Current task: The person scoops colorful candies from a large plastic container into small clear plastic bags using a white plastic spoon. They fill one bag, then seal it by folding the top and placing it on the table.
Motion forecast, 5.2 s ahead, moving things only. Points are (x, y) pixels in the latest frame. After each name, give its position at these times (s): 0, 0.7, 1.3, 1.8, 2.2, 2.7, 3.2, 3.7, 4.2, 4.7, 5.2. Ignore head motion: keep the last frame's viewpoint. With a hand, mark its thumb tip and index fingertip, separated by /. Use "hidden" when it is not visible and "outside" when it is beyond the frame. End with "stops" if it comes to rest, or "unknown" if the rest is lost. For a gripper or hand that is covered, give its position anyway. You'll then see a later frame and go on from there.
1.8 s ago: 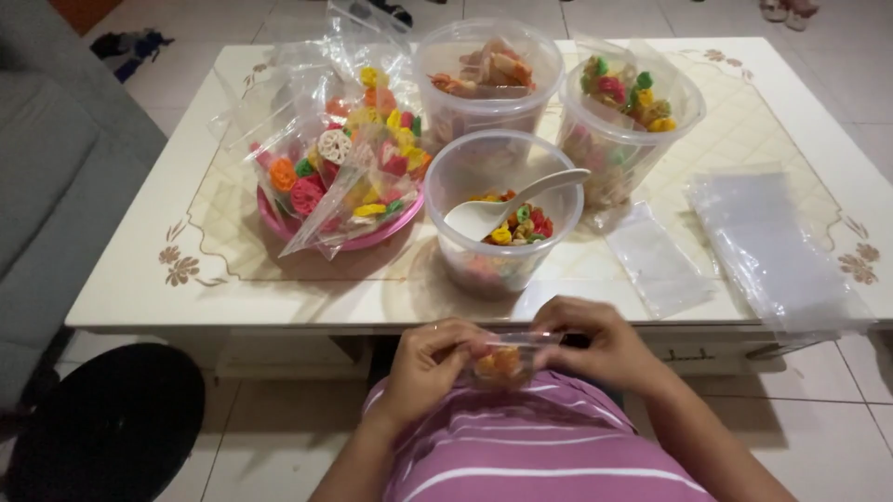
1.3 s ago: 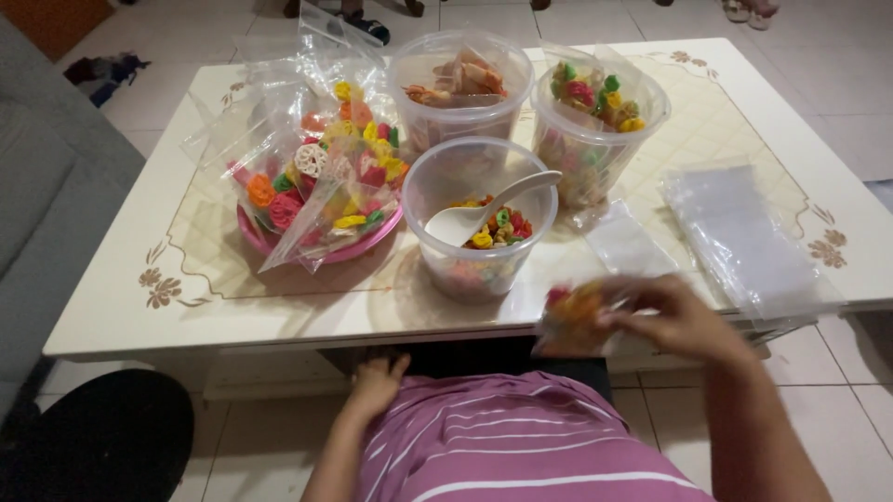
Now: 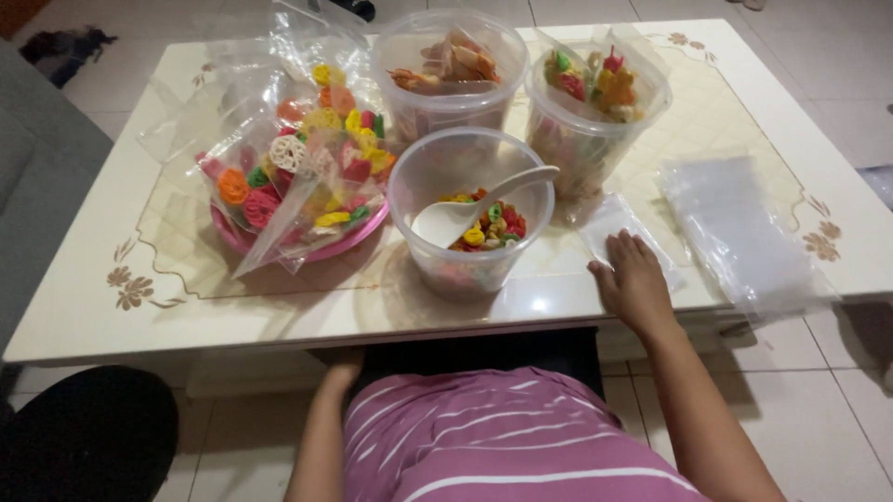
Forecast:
small clear zip bag: (618, 231) (547, 325) (475, 319) (470, 322) (481, 324) (492, 332) (492, 322) (495, 317) (491, 328) (396, 313) (381, 314)
left hand: (369, 350)/(369, 351) (452, 370)/(462, 346) (477, 356)/(461, 364) (503, 357)/(454, 376) (479, 330)/(463, 363) (530, 418)/(500, 289) (516, 349)/(486, 289) (517, 337)/(508, 289) (505, 358)/(496, 318) (438, 334)/(368, 291) (419, 333)/(353, 293)
right hand: (592, 263)/(609, 241) (584, 294)/(570, 318) (514, 342)/(514, 338) (487, 395)/(494, 359) (501, 331)/(505, 336) (505, 340)/(513, 357) (516, 306)/(531, 307) (497, 344)/(504, 307) (484, 363)/(480, 333) (492, 209)/(485, 169) (501, 211)/(491, 207)

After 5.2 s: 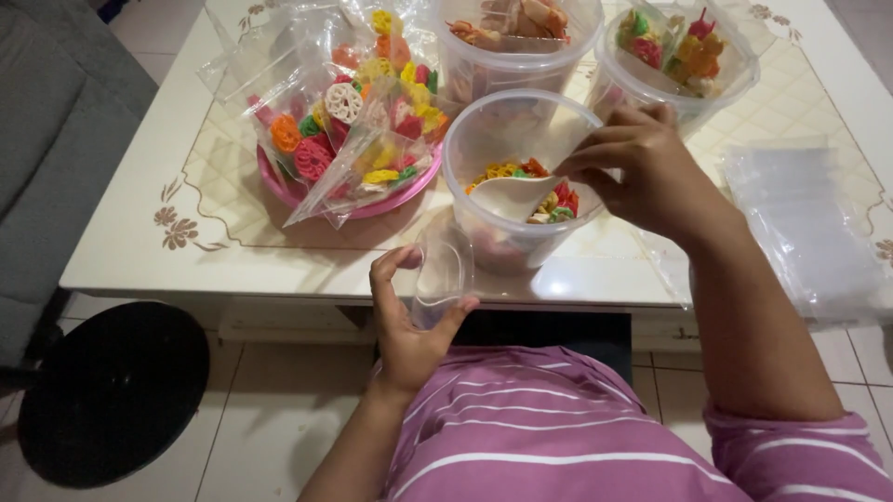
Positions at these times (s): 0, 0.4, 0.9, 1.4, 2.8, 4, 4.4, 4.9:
small clear zip bag: (442, 272) (456, 273) (466, 267) stops
white plastic spoon: (527, 191) (555, 164) (561, 172) (545, 174) (562, 175) (510, 179) (532, 176) (529, 187)
left hand: (472, 297)/(410, 249) (491, 292)/(437, 246) (501, 288)/(447, 239) (497, 284)/(442, 240) (493, 286)/(437, 239) (497, 292)/(438, 238) (494, 285)/(441, 239) (495, 282)/(441, 237)
right hand: (568, 180)/(559, 174) (636, 162)/(634, 153) (652, 166)/(646, 157) (606, 160)/(592, 161) (652, 162)/(648, 151) (560, 166)/(558, 168) (615, 173)/(612, 164) (630, 180)/(628, 188)

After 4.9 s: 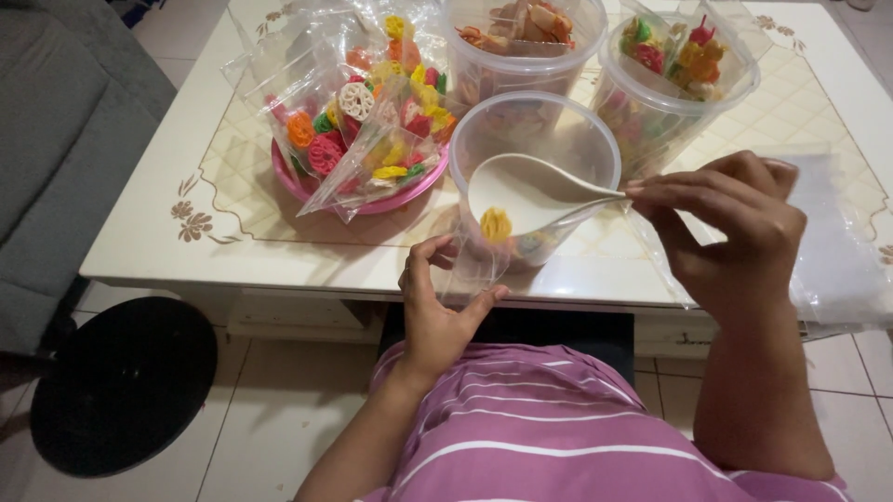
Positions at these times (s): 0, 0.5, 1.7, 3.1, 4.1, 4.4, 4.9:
white plastic spoon: (537, 195) (528, 194) (529, 201) (546, 174) (552, 182) (554, 186) (573, 180)
right hand: (636, 190)/(634, 198) (565, 179)/(558, 179) (622, 192)/(626, 205) (633, 178)/(634, 166) (651, 185)/(652, 179) (638, 188)/(638, 177) (661, 178)/(650, 168)

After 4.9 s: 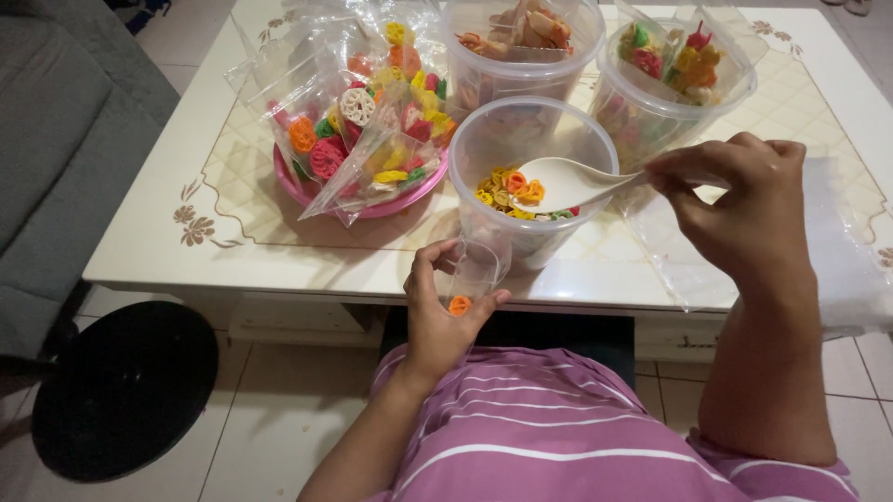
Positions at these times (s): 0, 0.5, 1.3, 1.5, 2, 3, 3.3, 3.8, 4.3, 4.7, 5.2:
white plastic spoon: (572, 183) (568, 173) (521, 196) (530, 188) (550, 170) (537, 190) (550, 182) (555, 173) (554, 239) (557, 235) (558, 226)
right hand: (659, 181)/(648, 171) (665, 175)/(660, 167) (573, 187)/(568, 191) (600, 189)/(601, 180) (634, 177)/(633, 171) (607, 184)/(609, 168) (627, 182)/(627, 172) (641, 180)/(644, 170) (651, 221)/(653, 225) (648, 205)/(650, 222) (658, 192)/(658, 225)

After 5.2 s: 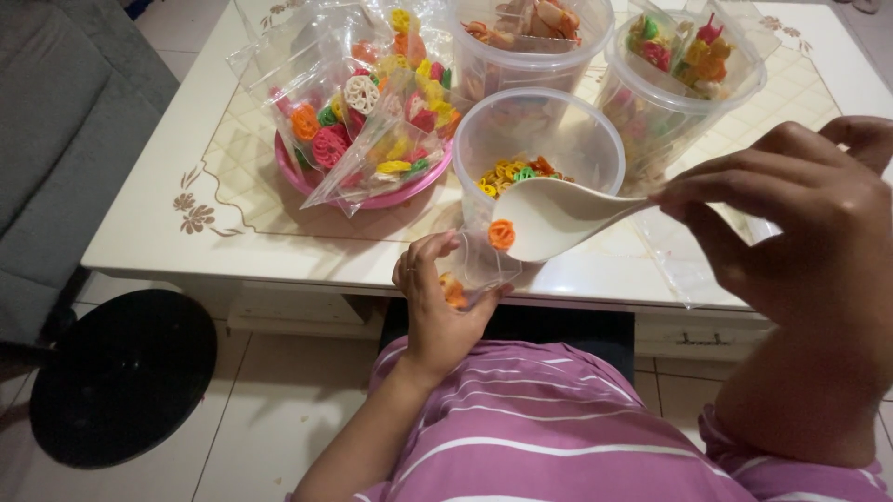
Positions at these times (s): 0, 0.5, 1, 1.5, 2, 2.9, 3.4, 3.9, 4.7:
white plastic spoon: (567, 216) (557, 165) (521, 174) (550, 163) (548, 156) (547, 187) (559, 171) (550, 227) (554, 197)
right hand: (670, 182)/(669, 215) (615, 147)/(603, 139) (575, 161)/(569, 153) (634, 158)/(637, 149) (654, 150)/(641, 161) (623, 180)/(628, 169) (655, 167)/(661, 174) (642, 209)/(652, 217) (672, 172)/(663, 202)

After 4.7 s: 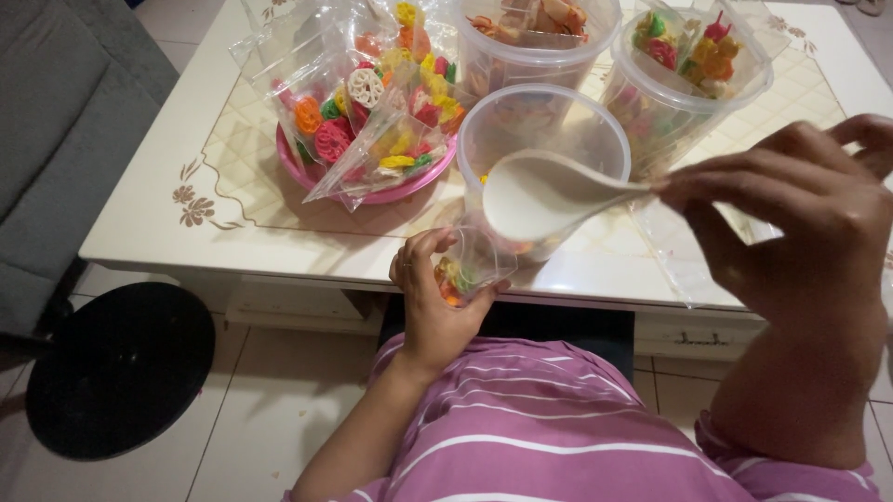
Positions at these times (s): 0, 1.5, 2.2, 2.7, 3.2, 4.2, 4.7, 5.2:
small clear zip bag: (466, 266) (467, 266) (466, 266) (467, 265) (464, 264) (465, 266) (465, 264) (448, 275)
white plastic spoon: (558, 194) (542, 174) (523, 183) (519, 169) (538, 145) (546, 204) (538, 194) (561, 178)
left hand: (505, 282)/(451, 234) (505, 280)/(447, 233) (508, 285)/(450, 230) (508, 281)/(451, 232) (502, 278)/(446, 232) (501, 277)/(444, 227) (504, 277)/(446, 230) (470, 282)/(442, 232)
right hand: (678, 169)/(668, 200) (620, 162)/(621, 153) (567, 166)/(564, 163) (569, 147)/(553, 140) (620, 140)/(622, 124) (649, 175)/(644, 205) (642, 178)/(626, 202) (617, 159)/(609, 167)

